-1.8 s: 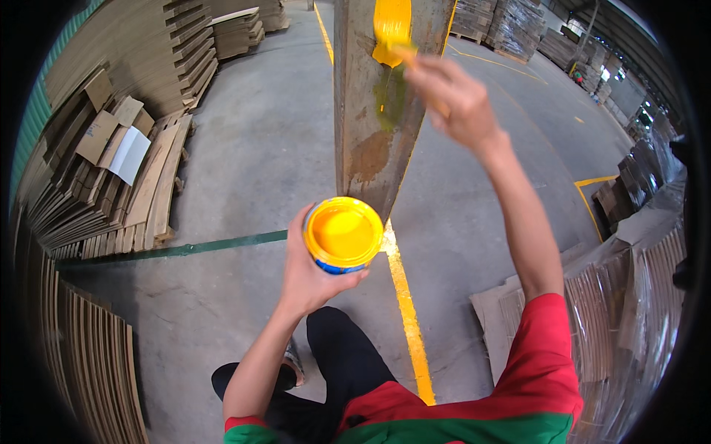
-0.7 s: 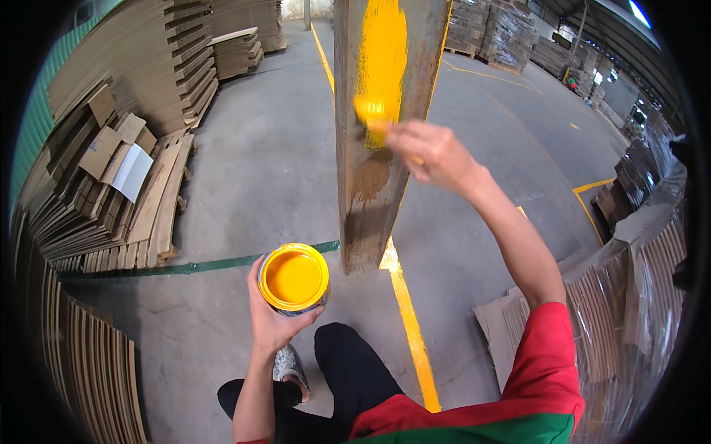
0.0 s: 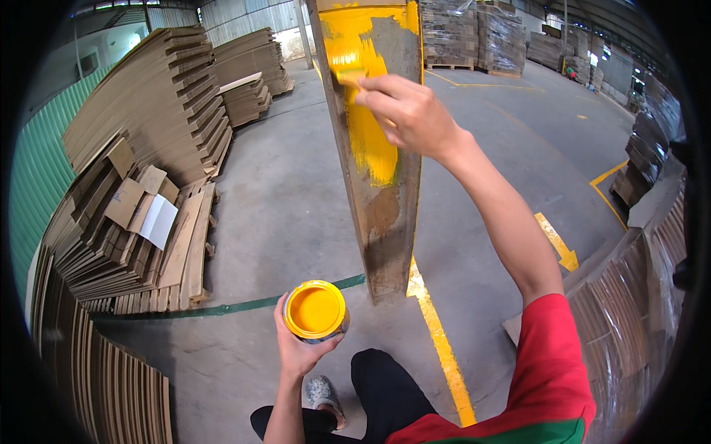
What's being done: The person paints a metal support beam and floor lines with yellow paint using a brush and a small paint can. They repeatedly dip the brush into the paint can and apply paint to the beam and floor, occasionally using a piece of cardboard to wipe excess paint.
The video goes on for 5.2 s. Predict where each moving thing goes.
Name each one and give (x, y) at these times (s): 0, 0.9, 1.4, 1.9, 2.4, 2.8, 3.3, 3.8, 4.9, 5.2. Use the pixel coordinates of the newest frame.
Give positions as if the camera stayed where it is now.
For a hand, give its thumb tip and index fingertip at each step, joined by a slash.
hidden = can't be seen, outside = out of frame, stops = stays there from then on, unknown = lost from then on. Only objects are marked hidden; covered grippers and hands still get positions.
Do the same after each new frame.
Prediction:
small can of yellow paint: (315, 312) (314, 314) (317, 316) (318, 318) (323, 317) (326, 317) (338, 314) (345, 308) (340, 305) (357, 294)
paintbrush with orange handle: (360, 83) (370, 68) (380, 123) (369, 87) (374, 71) (383, 205) (376, 154) (422, 56) (413, 223) (394, 257)
left hand: (342, 338)/(291, 293) (340, 341)/(289, 295) (341, 344)/(291, 297) (344, 346)/(293, 298) (346, 345)/(296, 297) (350, 345)/(301, 297) (360, 342)/(314, 293) (366, 336)/(320, 289) (360, 331)/(316, 286) (374, 320)/(330, 273)
right hand: (376, 101)/(359, 91) (368, 61)/(364, 58) (379, 111)/(372, 113) (368, 86)/(366, 87) (371, 71)/(367, 73) (380, 190)/(380, 196) (374, 149)/(373, 152) (413, 61)/(420, 62) (411, 220)/(414, 214) (405, 246)/(414, 244)

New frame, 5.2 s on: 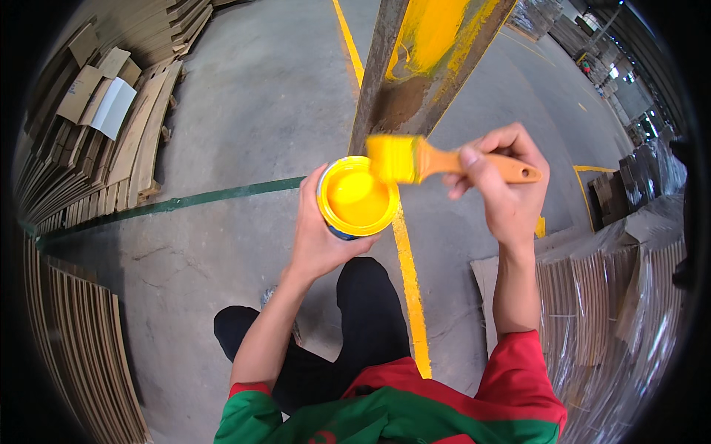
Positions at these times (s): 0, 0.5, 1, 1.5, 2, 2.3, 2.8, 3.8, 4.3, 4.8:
small can of yellow paint: (357, 199) (379, 205) (373, 213) (363, 215) (368, 209) (395, 175) (474, 59) (468, 32) (379, 188) (316, 213)
paintbrush with orange handle: (442, 162) (408, 192) (423, 195) (451, 187) (430, 193) (469, 158) (552, 34) outside (470, 37) outside
left hand: (372, 236)/(326, 165) (393, 241)/(356, 170) (384, 248)/(350, 177) (380, 250)/(340, 182) (380, 242)/(342, 173) (413, 214)/(372, 138) (496, 104)/(437, 19) (500, 60)/outside (408, 236)/(336, 150) (346, 250)/(279, 183)
right hand: (463, 151)/(472, 152) (402, 187)/(413, 179) (414, 195)/(419, 187) (461, 180)/(452, 176) (448, 177)/(444, 178) (498, 147)/(493, 143) (576, 28)/(563, 23) outside (472, 69)/(469, 60) outside

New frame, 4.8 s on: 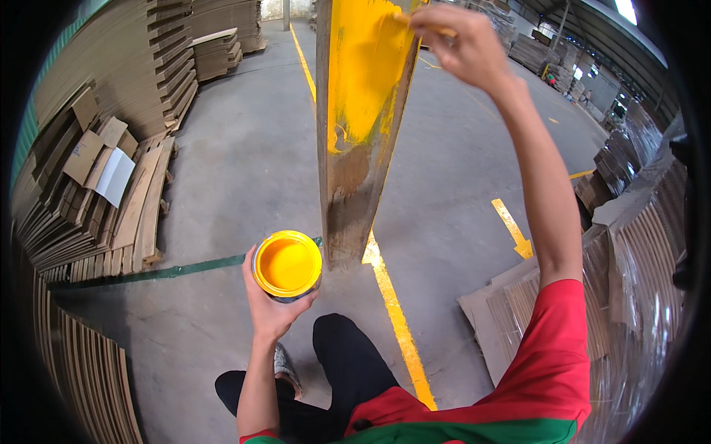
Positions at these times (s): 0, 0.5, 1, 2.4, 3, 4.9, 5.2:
small can of yellow paint: (288, 266) (274, 266) (272, 266) (270, 267) (269, 268) (270, 278) (272, 277)
paintbrush with orange handle: (417, 22) (392, 120) (445, 4) (397, 13) (409, 32) (401, 14) (413, 13)
left hand: (314, 293)/(258, 246) (301, 293)/(245, 247) (298, 290)/(245, 248) (295, 292)/(242, 250) (295, 292)/(243, 251) (298, 303)/(239, 259) (301, 303)/(243, 258)
right hand: (423, 36)/(413, 28) (399, 137)/(394, 127) (437, 10)/(437, 5) (399, 36)/(396, 26) (419, 44)/(411, 31) (411, 29)/(403, 17) (407, 21)/(401, 9)

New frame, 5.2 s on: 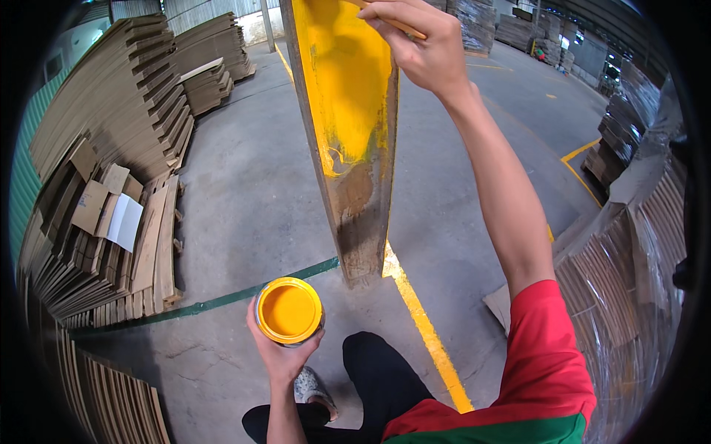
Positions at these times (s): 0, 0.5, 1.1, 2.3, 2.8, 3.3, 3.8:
paintbrush with orange handle: (383, 16) outside outside outside (384, 1) (349, 143) (327, 85)
right hand: (380, 25)/(370, 14) (347, 19)/(340, 5) (346, 4)/outside (357, 24)/(336, 10) (387, 29)/(374, 11) (374, 158)/(355, 152) (352, 113)/(328, 105)

